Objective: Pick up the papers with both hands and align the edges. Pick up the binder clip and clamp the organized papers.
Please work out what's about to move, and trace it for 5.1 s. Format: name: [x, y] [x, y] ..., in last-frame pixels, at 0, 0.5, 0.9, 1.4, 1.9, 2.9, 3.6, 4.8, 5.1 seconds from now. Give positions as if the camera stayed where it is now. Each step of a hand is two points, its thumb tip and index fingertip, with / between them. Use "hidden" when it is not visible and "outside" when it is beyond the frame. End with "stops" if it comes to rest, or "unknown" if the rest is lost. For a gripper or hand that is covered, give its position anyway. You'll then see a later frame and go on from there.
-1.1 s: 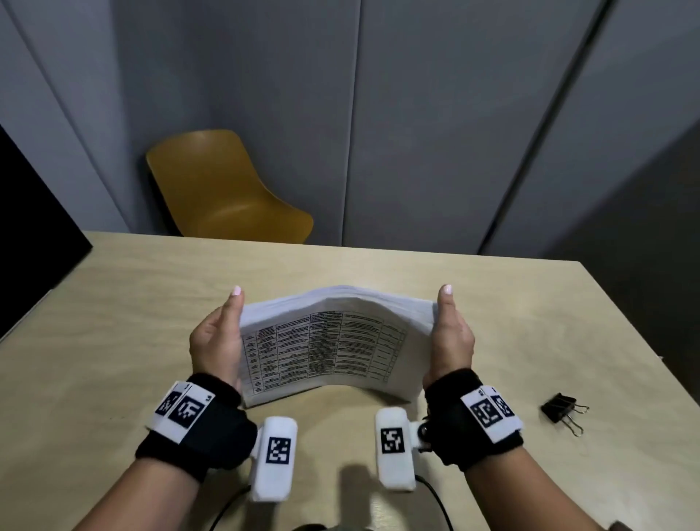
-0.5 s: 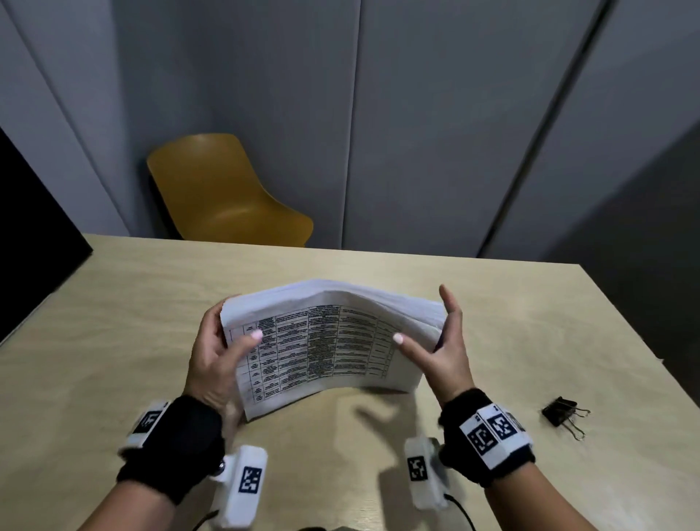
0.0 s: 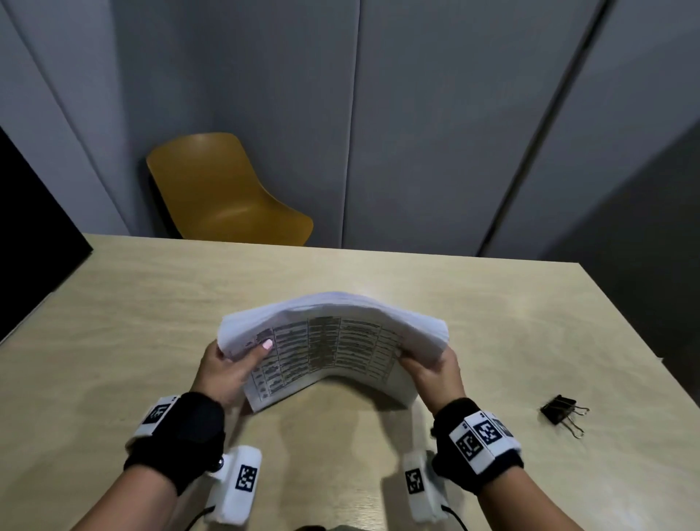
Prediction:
stack of printed papers: [332, 343] [332, 338] [326, 355] [342, 320] [339, 320] [347, 340] [348, 337] [349, 344] [355, 409]
left hand: [270, 344]/[263, 322] [268, 344]/[262, 334] [267, 348]/[263, 343] [273, 349]/[275, 330] [291, 321]/[293, 305] [269, 291]/[286, 258] [314, 318]/[303, 302] [307, 359]/[306, 352] [322, 404]/[320, 394]
right hand: [394, 355]/[402, 331] [394, 356]/[400, 346] [395, 357]/[407, 339] [391, 322]/[396, 310] [377, 332]/[383, 312] [432, 307]/[416, 268] [387, 319]/[395, 300] [381, 388]/[383, 377] [412, 411]/[426, 404]

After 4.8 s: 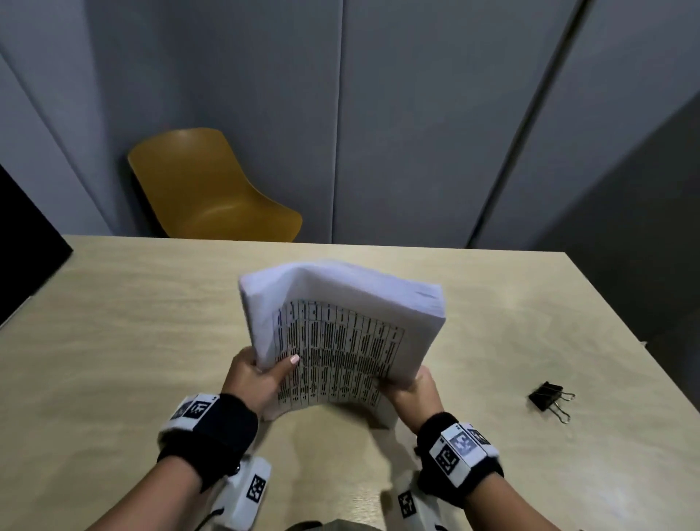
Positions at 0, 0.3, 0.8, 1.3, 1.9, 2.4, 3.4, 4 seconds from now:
stack of printed papers: [339, 339] [346, 404] [349, 434] [347, 434] [343, 448] [354, 443] stops
black binder clip: [548, 397] [548, 397] [548, 392] [419, 376] [383, 397] [394, 349] [385, 343] [381, 346]
left hand: [296, 355]/[295, 349] [313, 400]/[311, 389] [317, 425]/[299, 415] [320, 426]/[295, 411] [316, 443]/[296, 427] [325, 440]/[323, 421] [334, 442]/[321, 419] [327, 446]/[322, 420]
right hand: [372, 381]/[374, 370] [404, 403]/[417, 395] [558, 386]/[564, 406] [426, 377]/[432, 385] [381, 395]/[393, 391] [393, 347]/[402, 330] [374, 372]/[363, 343] [375, 377]/[371, 353]

